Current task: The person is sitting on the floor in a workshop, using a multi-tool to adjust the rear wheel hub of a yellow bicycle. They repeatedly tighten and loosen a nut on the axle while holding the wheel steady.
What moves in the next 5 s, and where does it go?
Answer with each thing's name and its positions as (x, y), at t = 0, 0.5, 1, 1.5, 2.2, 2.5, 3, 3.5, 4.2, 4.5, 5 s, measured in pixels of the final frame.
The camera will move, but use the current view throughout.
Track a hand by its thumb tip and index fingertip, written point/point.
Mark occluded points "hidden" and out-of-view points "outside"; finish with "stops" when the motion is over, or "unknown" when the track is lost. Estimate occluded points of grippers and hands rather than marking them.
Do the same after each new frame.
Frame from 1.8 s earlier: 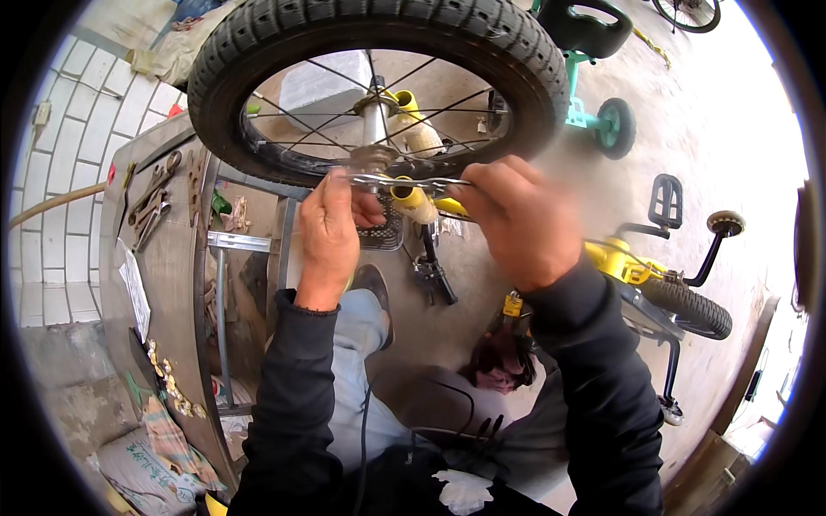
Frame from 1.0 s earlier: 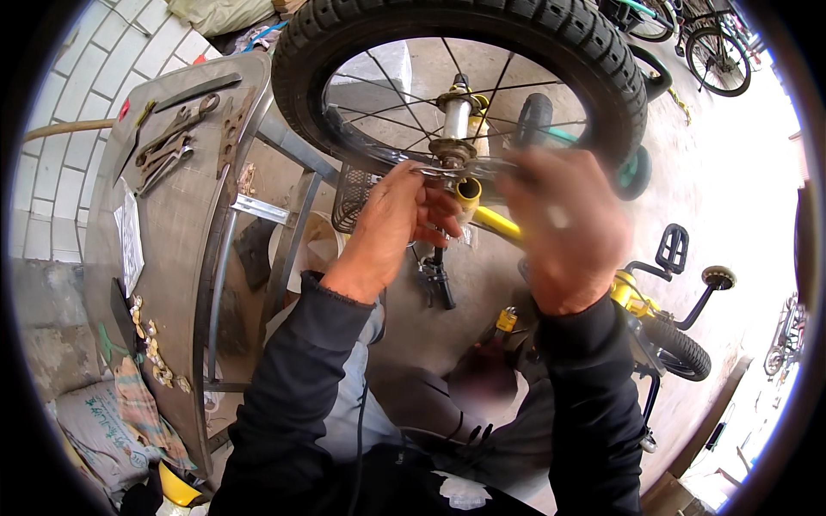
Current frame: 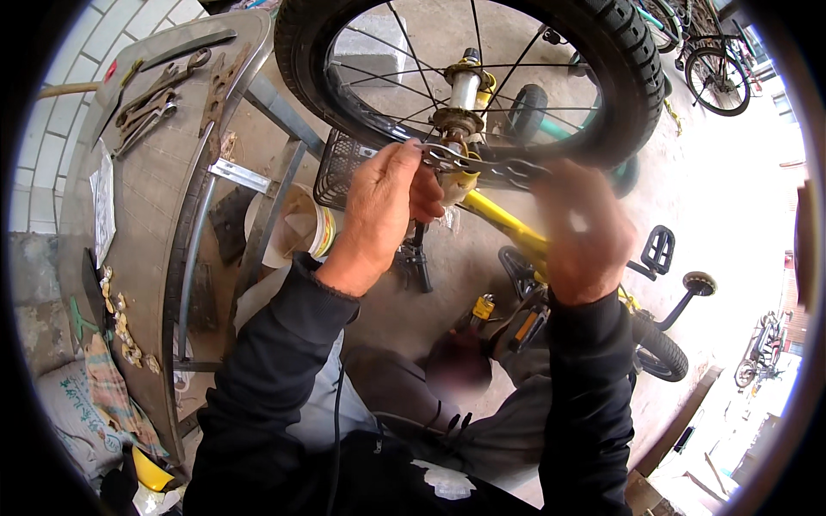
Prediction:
left hand: (411, 141)/(430, 175) (428, 140)/(430, 165) (430, 146)/(425, 163) (436, 134)/(430, 150) (441, 127)/(424, 142) (450, 127)/(421, 148) (448, 125)/(417, 141) (424, 122)/(415, 135) (427, 128)/(421, 141) (429, 136)/(419, 141) (428, 131)/(415, 151)
right hand: (540, 186)/(553, 167) (522, 195)/(531, 182) (515, 194)/(522, 180) (516, 192)/(523, 176) (509, 186)/(515, 172) (506, 186)/(511, 174) (505, 184)/(512, 172) (521, 180)/(532, 165) (519, 175)/(534, 164) (524, 166)/(537, 155) (522, 183)/(536, 173)

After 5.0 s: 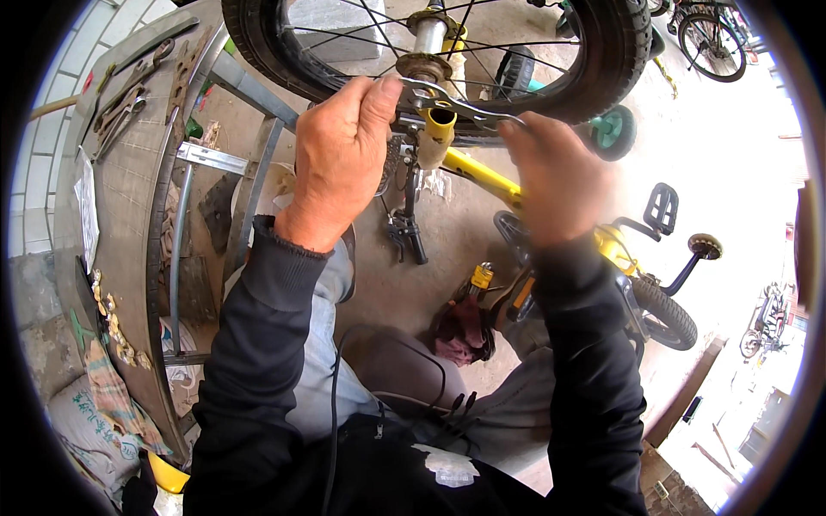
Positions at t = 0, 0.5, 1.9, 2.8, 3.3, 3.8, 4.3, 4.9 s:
flat metal multi-hole wrench: (462, 108) (460, 104) (451, 82) (451, 86) (464, 106) stops
left hand: (394, 86)/(386, 111) (391, 81)/(403, 109) (380, 87)/(419, 131) (390, 102)/(420, 136) (392, 88)/(403, 117) (412, 81)/(399, 107) (410, 79)/(404, 87) (416, 75)/(401, 85)
right hand: (506, 135)/(520, 124) (512, 125)/(528, 113) (503, 70)/(517, 44) (500, 51)/(501, 21) (504, 127)/(522, 112) (493, 136)/(506, 123) (484, 130)/(495, 122) (486, 129)/(499, 122)

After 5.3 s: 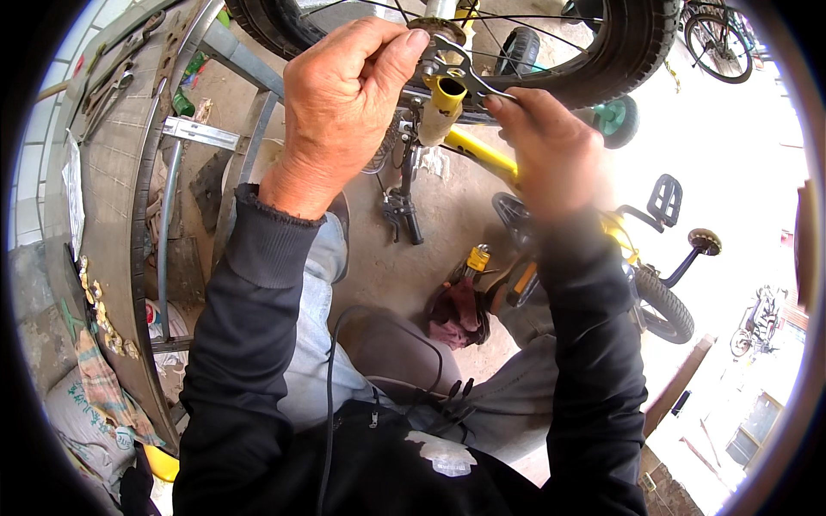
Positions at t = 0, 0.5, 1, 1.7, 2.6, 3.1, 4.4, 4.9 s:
flat metal multi-hole wrench: (475, 83) (477, 80) (476, 69) (441, 29) (476, 55) (477, 82) (476, 82) (475, 74)
left hand: (421, 44)/(408, 45) (419, 37)/(394, 54) (401, 39)/(407, 69) (406, 68)/(425, 102) (390, 53)/(403, 93) (408, 47)/(400, 72) (426, 42)/(403, 51) (410, 39)/(403, 68)
right hand: (491, 108)/(504, 99) (499, 103)/(513, 96) (512, 85)/(536, 82) unknown

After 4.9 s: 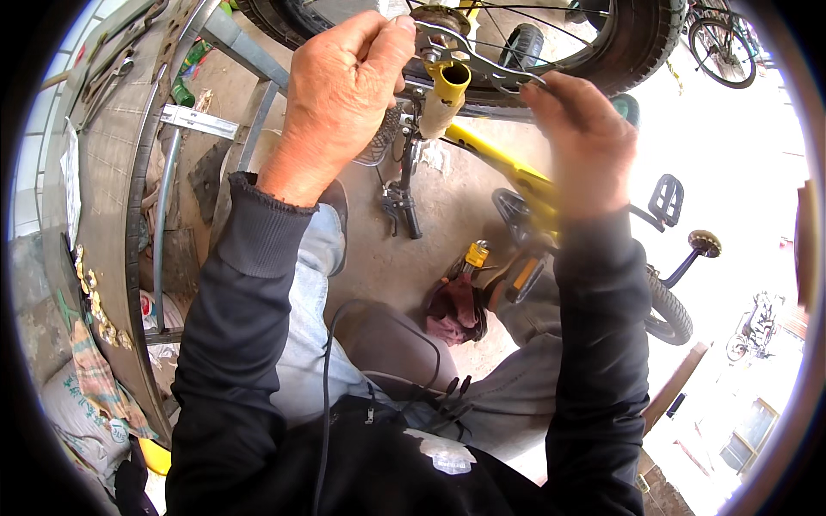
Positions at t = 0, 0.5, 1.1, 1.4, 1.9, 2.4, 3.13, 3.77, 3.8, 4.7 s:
flat metal multi-hole wrench: (479, 64) (476, 38) (433, 14) (455, 27) (488, 72) (484, 73) (480, 72) (478, 72) (478, 72) (479, 55)
left hand: (413, 27)/(406, 56) (387, 41)/(412, 73) (414, 59)/(442, 98) (404, 64)/(427, 87) (405, 41)/(406, 77) (415, 40)/(400, 67) (415, 32)/(405, 42) (422, 29)/(407, 39) (423, 29)/(407, 39) (396, 31)/(404, 57)
right hand: (531, 96)/(541, 84) (554, 70)/(566, 34) (440, 33)/outside (507, 35)/outside (530, 101)/(545, 80) (521, 103)/(527, 89) (504, 103)/(512, 93) (504, 106)/(515, 92) (504, 106)/(515, 92) (553, 77)/(561, 65)

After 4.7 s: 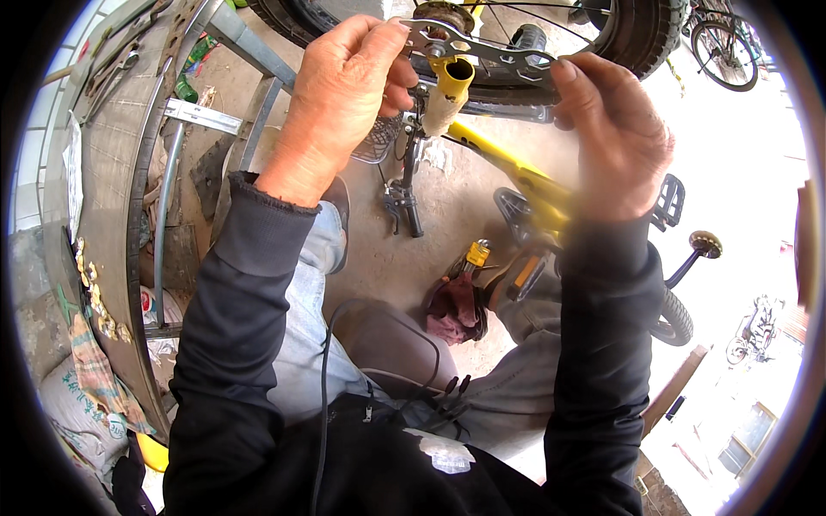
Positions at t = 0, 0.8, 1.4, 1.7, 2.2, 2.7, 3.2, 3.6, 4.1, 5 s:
flat metal multi-hole wrench: (483, 52) (429, 18) (474, 40) (482, 60) (484, 69) (484, 69) (481, 65) (482, 65) (477, 32) (442, 33)
left hand: (401, 27)/(409, 53) (416, 58)/(436, 87) (404, 63)/(421, 93) (396, 38)/(399, 66) (412, 31)/(404, 40) (415, 25)/(406, 25) (414, 27)/(405, 25) (412, 28)/(410, 34) (394, 42)/(410, 64) (413, 69)/(434, 93)
right hand: (556, 74)/(564, 63) (441, 23)/outside (520, 35)/(536, 2) (534, 83)/(541, 65) (511, 98)/(515, 92) (512, 98)/(518, 86) (513, 95)/(516, 84) (518, 94)/(530, 83) (548, 57)/(563, 28) (458, 38)/outside

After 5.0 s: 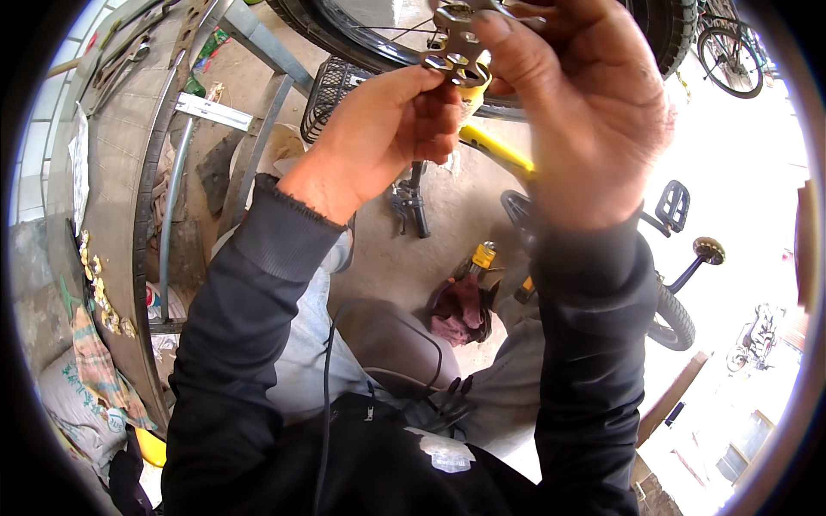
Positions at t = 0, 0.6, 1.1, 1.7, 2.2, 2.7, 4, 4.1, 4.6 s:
flat metal multi-hole wrench: (463, 36) (499, 74) (497, 75) (498, 74) (500, 73) (500, 54) (485, 62) (494, 72) (498, 77)
left hand: (431, 71)/(450, 95) (419, 29)/(418, 53) (431, 30)/(423, 43) (433, 26)/(427, 23) (433, 26)/(431, 27) (421, 31)/(429, 48) (401, 52)/(414, 79) (401, 41)/(410, 67) (427, 37)/(422, 46)
right hand: (483, 43)/(500, 5) (531, 109)/(537, 93) (517, 104)/(522, 97) (518, 105)/(527, 104) (523, 103)/(532, 99) (547, 85)/(561, 77) (526, 86)/(542, 78) (528, 103)/(539, 94) (518, 113)/(525, 104)

